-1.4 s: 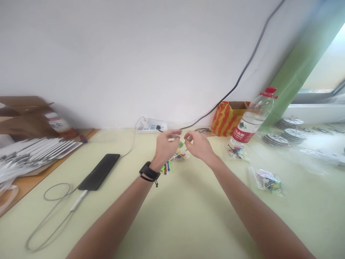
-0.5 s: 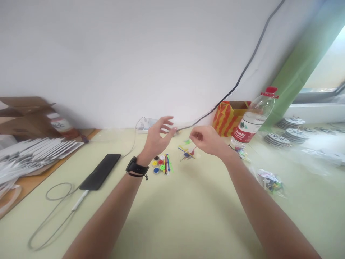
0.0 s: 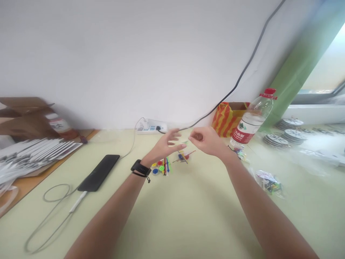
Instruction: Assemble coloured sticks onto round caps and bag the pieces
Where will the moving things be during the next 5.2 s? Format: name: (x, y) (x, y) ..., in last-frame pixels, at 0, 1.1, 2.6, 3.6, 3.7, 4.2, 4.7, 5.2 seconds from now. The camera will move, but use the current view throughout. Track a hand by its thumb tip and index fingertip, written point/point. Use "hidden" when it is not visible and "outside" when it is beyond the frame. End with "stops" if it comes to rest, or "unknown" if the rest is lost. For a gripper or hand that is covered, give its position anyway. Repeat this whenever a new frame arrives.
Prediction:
clear bag of coloured pieces: (184, 153) (181, 153) (185, 149) (182, 152) (182, 153) (183, 148) (183, 148) (181, 146)
left hand: (185, 146)/(182, 130) (188, 135)/(187, 138) (177, 139)/(181, 142) (180, 142)/(180, 143) (179, 143)/(177, 144) (179, 140)/(177, 141) (176, 137)/(176, 136) (175, 138)/(174, 135)
right hand: (191, 137)/(193, 141) (188, 151)/(189, 155) (195, 137)/(191, 141) (186, 143)/(188, 145) (187, 143)/(190, 146) (192, 139)/(193, 141) (193, 138)/(191, 136) (190, 137)/(189, 133)

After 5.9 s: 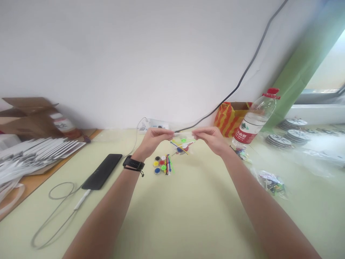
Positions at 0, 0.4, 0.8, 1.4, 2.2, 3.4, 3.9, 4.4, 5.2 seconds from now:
clear bag of coloured pieces: (183, 145) (183, 143) (183, 143) (184, 143) (185, 151) (221, 148) stops
blue round cap: (157, 170) (157, 170) (157, 170) (157, 170) (157, 170) (157, 170) (157, 170) (163, 171) (172, 172)
green round cap: (163, 168) (163, 168) (163, 168) (163, 168) (163, 168) (163, 168) (163, 168) (168, 167) (178, 165)
red stick: (167, 165) (167, 165) (167, 165) (167, 165) (167, 165) (167, 165) (167, 165) (179, 169) (198, 175)
black stick: hidden hidden hidden hidden hidden hidden hidden (170, 164) (190, 178)
green stick: (171, 165) (171, 165) (171, 165) (171, 165) hidden hidden hidden (175, 163) (203, 171)
left hand: (173, 136)/(174, 134) (178, 135)/(177, 135) (175, 135)/(176, 133) (179, 136)/(178, 134) (183, 140)/(180, 144) (166, 151)/(166, 150) (167, 159)/(167, 155) (175, 170)/(172, 157) (181, 170)/(184, 161)
right hand: (196, 134)/(194, 133) (192, 134)/(190, 130) (193, 134)/(191, 132) (192, 136)/(190, 131) (189, 141)/(194, 145) (169, 167)/(162, 179) unknown

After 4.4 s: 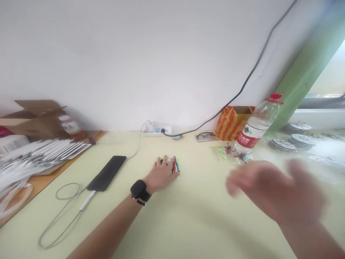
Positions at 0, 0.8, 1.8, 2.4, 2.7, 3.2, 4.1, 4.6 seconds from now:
red round cap: (166, 165) (166, 165) (166, 165) (190, 170) (191, 173) (189, 176) (185, 172) (187, 173)
blue round cap: (167, 173) (176, 174) (181, 173) (183, 174) hidden hidden hidden hidden
green round cap: (173, 169) (183, 168) (184, 168) (187, 166) stops
red stick: (182, 172) (201, 178) (202, 168) (201, 170) (203, 184) (202, 169) stops
blue stick: (177, 165) hidden hidden hidden (211, 166) stops
black stick: (173, 166) (194, 181) (194, 181) (208, 186) hidden hidden hidden hidden
yellow stick: hidden (198, 181) (198, 181) (198, 181) (196, 189) (197, 183) (206, 179) (206, 181)
green stick: (178, 165) (206, 174) hidden hidden (207, 165) stops
left hand: (179, 173)/(175, 160) (184, 172)/(187, 164) (186, 173)/(187, 167) (191, 186)/(198, 177) (188, 180)/(193, 173) (190, 178)/(191, 178) (185, 173)/(186, 174) (187, 175)/(188, 175)

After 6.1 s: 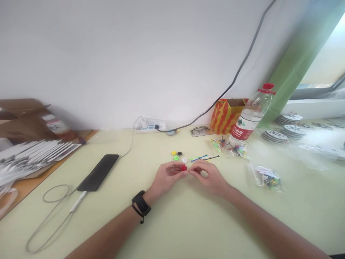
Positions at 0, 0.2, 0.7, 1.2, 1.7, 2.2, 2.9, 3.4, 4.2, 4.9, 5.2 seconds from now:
red round cap: (184, 168) (185, 169) (185, 172) (185, 174) (185, 169) (184, 168) (155, 147) (159, 151) (158, 154) stops
blue round cap: hidden hidden (173, 163) (173, 163) (173, 163) (173, 163) (173, 163) (173, 163) (172, 163) (183, 170) (183, 170)
red stick: (193, 170) (190, 170) (186, 173) (186, 174) (185, 174) (185, 171) (168, 158) (159, 152) (158, 154) stops
blue stick: (199, 158) (199, 158) (199, 158) (199, 158) (199, 158) (199, 158) (199, 158) (199, 158) (199, 166) (194, 158) (191, 165)
left hand: (189, 173)/(187, 167) (190, 175)/(188, 169) (190, 177)/(189, 173) (190, 177)/(187, 175) (186, 173)/(185, 169) (184, 169)/(183, 168) (153, 145)/(157, 146) (155, 147)/(158, 149) (175, 167)/(175, 163) (187, 175)/(186, 170) (189, 177)/(187, 169)
right hand: (192, 171)/(192, 176) (192, 171)/(192, 175) (192, 174)/(191, 177) (191, 173)/(190, 175) (195, 170)/(191, 159) (193, 168)/(195, 180) (191, 179)/(187, 176) (205, 160)/(199, 155) (203, 162)/(200, 164) (202, 159)/(200, 160) (196, 164)/(194, 167)

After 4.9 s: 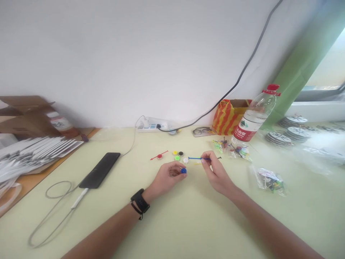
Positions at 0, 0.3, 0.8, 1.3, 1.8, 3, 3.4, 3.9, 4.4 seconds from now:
blue stick: (198, 158) (194, 166) (186, 172) (183, 176) (187, 177) (187, 172) stops
left hand: (188, 176)/(187, 170) (190, 178)/(188, 169) (189, 176)/(190, 170) (190, 178)/(190, 175) (190, 179)/(191, 175) (185, 173)/(184, 168) (186, 173)/(185, 169) (186, 173)/(185, 170) (185, 170)/(185, 166)
right hand: (204, 160)/(201, 160) (198, 164)/(195, 168) (193, 171)/(188, 170) (192, 174)/(189, 170) (191, 170)/(190, 167) (195, 170)/(197, 175) (193, 169)/(195, 168) (192, 174)/(191, 158) (203, 158)/(205, 168)

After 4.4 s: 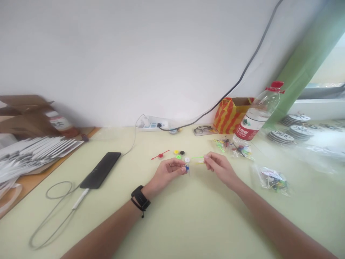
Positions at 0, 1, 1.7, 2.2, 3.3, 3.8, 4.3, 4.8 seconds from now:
blue round cap: (187, 168) (176, 157) (187, 170) (187, 168) (170, 150) (168, 148) (167, 147) (164, 146)
blue stick: (189, 170) (177, 160) (189, 172) (189, 172) (171, 151) (168, 147) (167, 147) (165, 146)
white stick: hidden hidden hidden (207, 158) (208, 157) (200, 171) (205, 161) (203, 158)
left hand: (187, 170)/(187, 166) (173, 156)/(175, 154) (187, 172)/(188, 167) (187, 170)/(187, 166) (168, 151)/(168, 147) (165, 150)/(166, 147) (164, 149)/(165, 145) (162, 147)/(163, 144)
right hand: (205, 157)/(207, 168) (207, 163)/(203, 164) (195, 173)/(194, 154) (200, 165)/(208, 178) (210, 159)/(210, 160) (201, 173)/(195, 175) (204, 163)/(202, 164) (205, 161)/(203, 163)

